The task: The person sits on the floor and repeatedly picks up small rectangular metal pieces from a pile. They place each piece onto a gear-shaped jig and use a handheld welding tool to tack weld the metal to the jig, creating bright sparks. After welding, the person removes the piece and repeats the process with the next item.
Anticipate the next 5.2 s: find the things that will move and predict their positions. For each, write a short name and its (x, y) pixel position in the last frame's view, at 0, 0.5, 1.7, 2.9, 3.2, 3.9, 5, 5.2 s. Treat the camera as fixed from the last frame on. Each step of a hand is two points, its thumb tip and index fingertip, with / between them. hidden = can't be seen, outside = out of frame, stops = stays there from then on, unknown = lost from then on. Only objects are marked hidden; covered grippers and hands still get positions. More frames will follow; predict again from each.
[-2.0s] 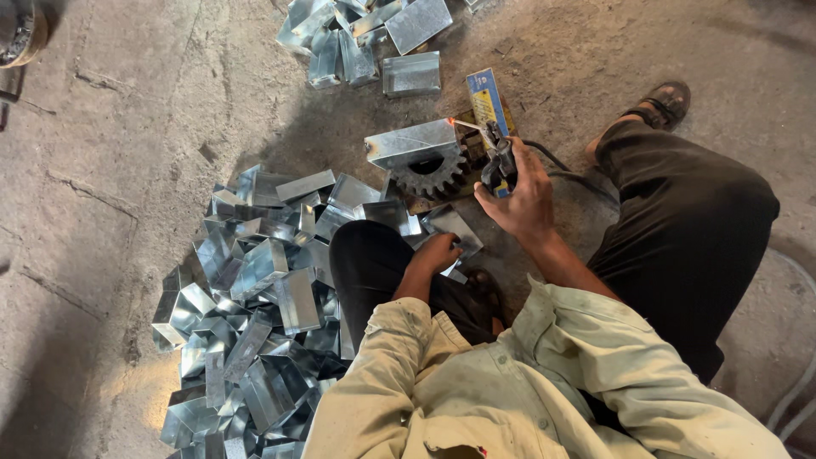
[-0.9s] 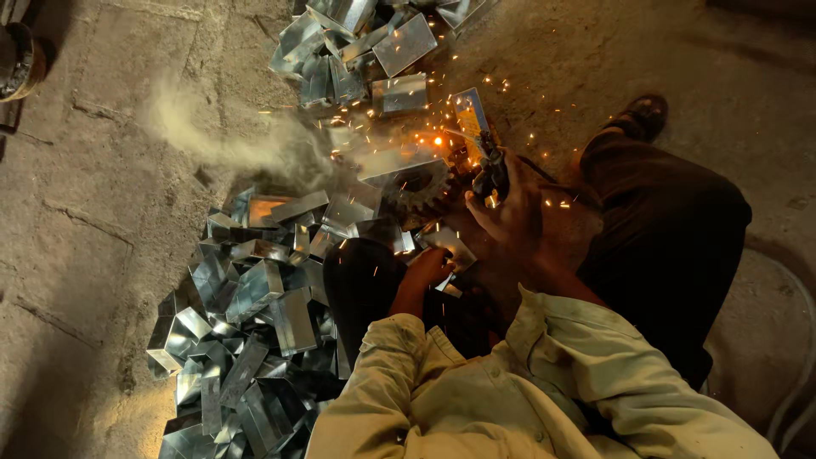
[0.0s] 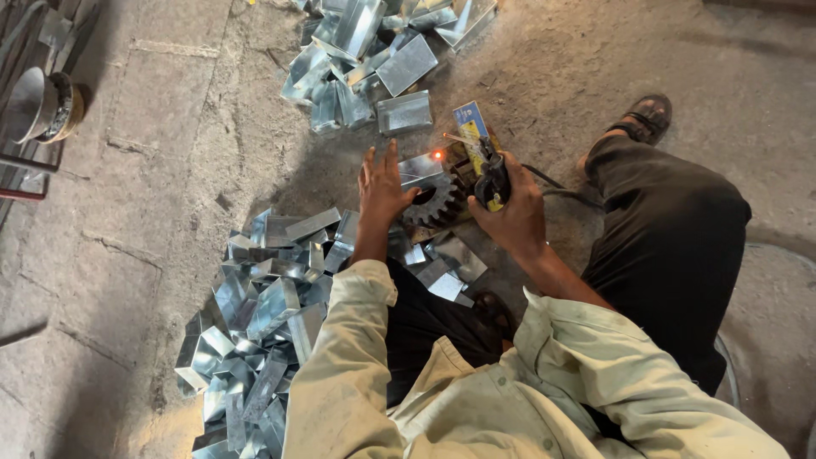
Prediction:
folded rectangular sheet metal box: (405, 172) (408, 179) (401, 166) (392, 163) stops
left hand: (417, 192)/(390, 141) (411, 186)/(404, 170) (405, 179)/(410, 164) (407, 194)/(401, 170) (407, 189)/(395, 169) (407, 191)/(393, 170) (410, 189)/(397, 173) (407, 179)/(384, 156)

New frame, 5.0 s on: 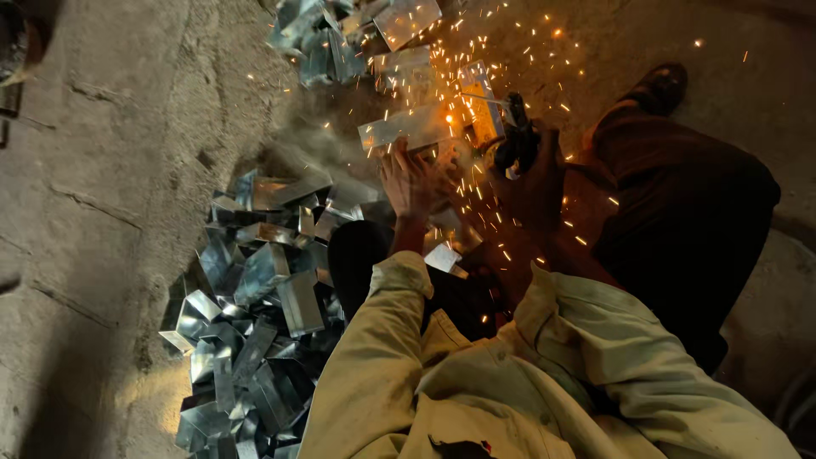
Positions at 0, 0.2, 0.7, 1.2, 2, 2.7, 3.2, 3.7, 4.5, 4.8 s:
black welding electrode holder with rod: (515, 140) (517, 143) (514, 142) (512, 142) (508, 143) (502, 147) (498, 154) (505, 156) stops
left hand: (417, 157)/(403, 139) (415, 146)/(391, 121) (406, 148)/(383, 108) (403, 133)/(355, 102) (405, 151)/(422, 137) (405, 149)/(409, 106) (435, 218)/(423, 197) (457, 241)/(454, 231) (461, 247)/(457, 235) (462, 246)/(460, 234)
right hand: (489, 162)/(524, 133) (490, 157)/(528, 122) (484, 162)/(528, 121) (485, 161)/(529, 120) (485, 160)/(526, 116) (479, 169)/(520, 124) (476, 175)/(512, 130) (479, 171)/(513, 130) (479, 172)/(512, 129) (485, 174)/(511, 134)

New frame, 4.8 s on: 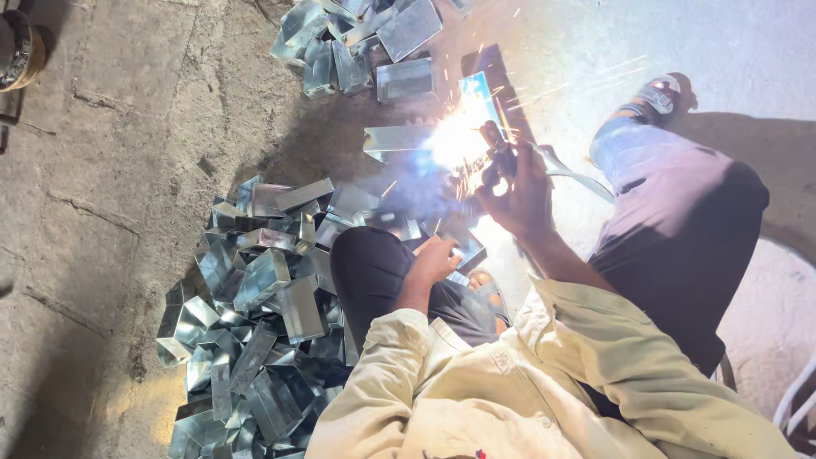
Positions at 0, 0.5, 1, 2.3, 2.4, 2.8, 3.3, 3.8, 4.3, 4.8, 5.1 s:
black welding electrode holder with rod: (500, 161) (512, 149) (519, 143) (549, 134) (536, 144) (521, 146) (517, 179) (520, 181) (502, 177) (507, 161) (516, 150)
left hand: (461, 257)/(458, 245) (460, 255)/(455, 240) (416, 159)/(411, 105) (443, 237)/(444, 226) (444, 243)/(445, 231) (448, 249)/(447, 229) (460, 266)/(456, 245) (464, 255)/(462, 239) (480, 299)/(489, 274) (401, 230)/(411, 222) (359, 244)/(363, 235)
right hand: (482, 184)/(507, 145) (487, 168)/(518, 143) (491, 157)/(534, 123) (555, 118)/(566, 96) (547, 126)/(558, 107) (527, 140)/(537, 118) (516, 162)/(523, 139) (517, 170)/(538, 132) (494, 168)/(513, 132) (499, 149)/(524, 111) (491, 151)/(527, 119)

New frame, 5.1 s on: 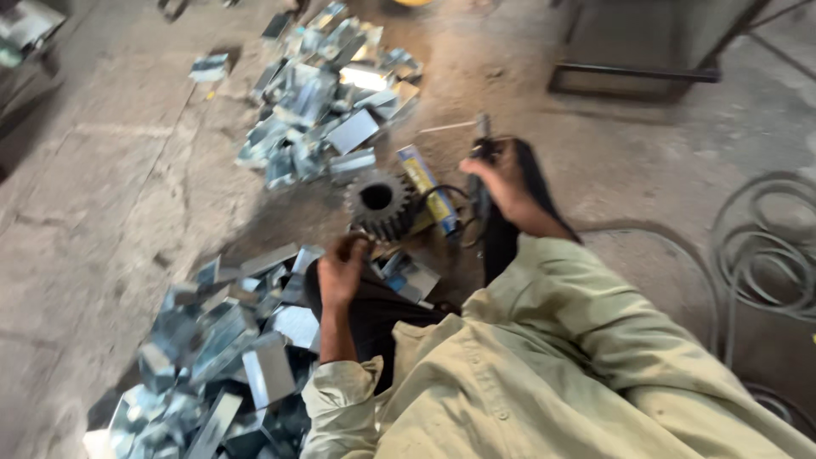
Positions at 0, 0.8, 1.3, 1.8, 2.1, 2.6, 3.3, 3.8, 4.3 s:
black welding electrode holder with rod: (482, 163) (485, 169) (490, 171) (471, 179) (487, 175) (475, 183) (466, 186) (458, 180) (445, 181)
folded rectangular sheet metal box: (268, 370) (268, 370) (268, 370) (268, 370) (268, 370) (267, 367) (260, 204) (365, 185) (372, 187)
left hand: (359, 244)/(360, 239) (327, 343)/(306, 333) (343, 313)/(348, 305) (314, 370)/(287, 369) (304, 366)/(285, 361) (299, 378)/(300, 372) (279, 213)/(245, 215) (365, 209)/(362, 178) (364, 210)/(368, 177)
right hand: (465, 163)/(487, 143) (481, 167)/(479, 156) (482, 172)/(488, 163) (467, 173)/(468, 166) (490, 168)/(486, 175) (463, 177)/(467, 179) (452, 190)/(462, 180) (438, 198)/(465, 170) (429, 201)/(452, 162)

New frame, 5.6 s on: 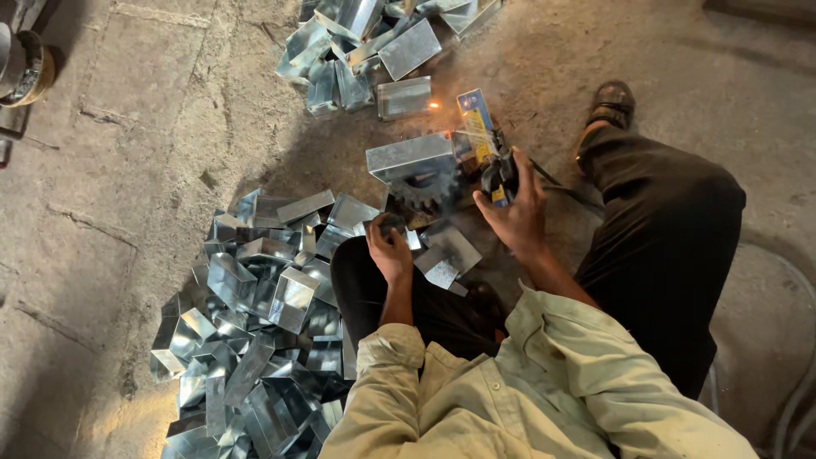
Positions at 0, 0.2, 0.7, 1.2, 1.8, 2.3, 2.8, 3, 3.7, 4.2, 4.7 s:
black welding electrode holder with rod: (501, 173) (500, 172) (503, 178) (507, 170) (502, 173) (538, 160) (540, 158) (523, 168) (482, 180) (481, 183) (484, 176)
folded rectangular sheet metal box: (411, 157) (411, 157) (411, 157) (411, 157) (411, 157) (409, 162) (389, 145) (396, 151) stops
left hand: (394, 229)/(386, 214) (392, 226)/(385, 214) (393, 228)/(388, 213) (395, 227)/(392, 216) (394, 227)/(388, 215) (389, 175)/(366, 155) (398, 139)/(379, 140) (395, 151)/(379, 146) (393, 156)/(395, 161) (379, 177)/(386, 179) (386, 213)/(391, 213)
right hand: (477, 193)/(517, 148) (475, 193)/(510, 147) (480, 195)/(512, 151) (481, 187)/(512, 148) (478, 192)/(510, 151) (506, 175)/(554, 141) (506, 177)/(557, 138) (490, 188)/(536, 145) (466, 203)/(494, 152) (463, 207)/(490, 158) (467, 201)/(494, 158)

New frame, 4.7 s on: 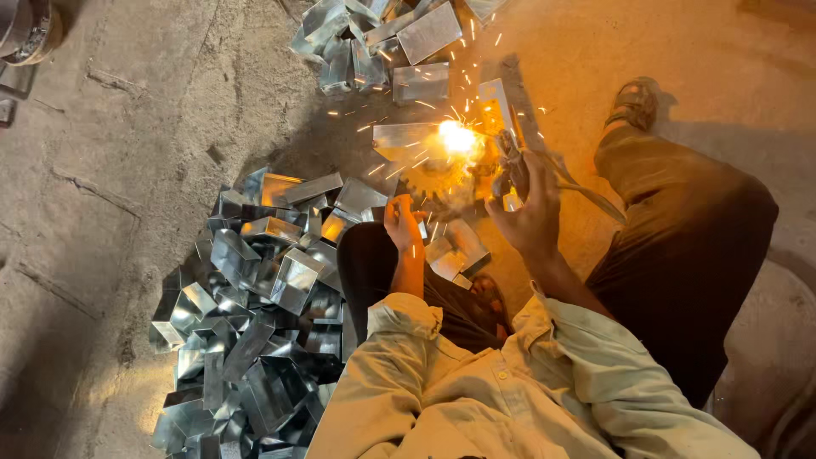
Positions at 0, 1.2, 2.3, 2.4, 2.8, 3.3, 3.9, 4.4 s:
black welding electrode holder with rod: (511, 170) (512, 182) (519, 167) (537, 163) (571, 154) (570, 141) (560, 158) (549, 157)
folded rectangular sheet metal box: (413, 140) (413, 140) (398, 151) (407, 160) (426, 161) (429, 136) (442, 160) (431, 155)
left hand: (402, 199)/(407, 200) (405, 201)/(401, 201) (384, 149)/(390, 150) (391, 142)/(397, 140) (439, 168)/(433, 157) (433, 162)/(439, 142) (440, 177)/(437, 167) (429, 160)/(436, 145)
right hand: (490, 193)/(524, 151) (488, 200)/(522, 155) (496, 189)/(546, 137) (509, 183)/(565, 134) (538, 176)/(599, 128) (535, 162)/(594, 121) (529, 176)/(579, 137) (520, 179)/(568, 141)

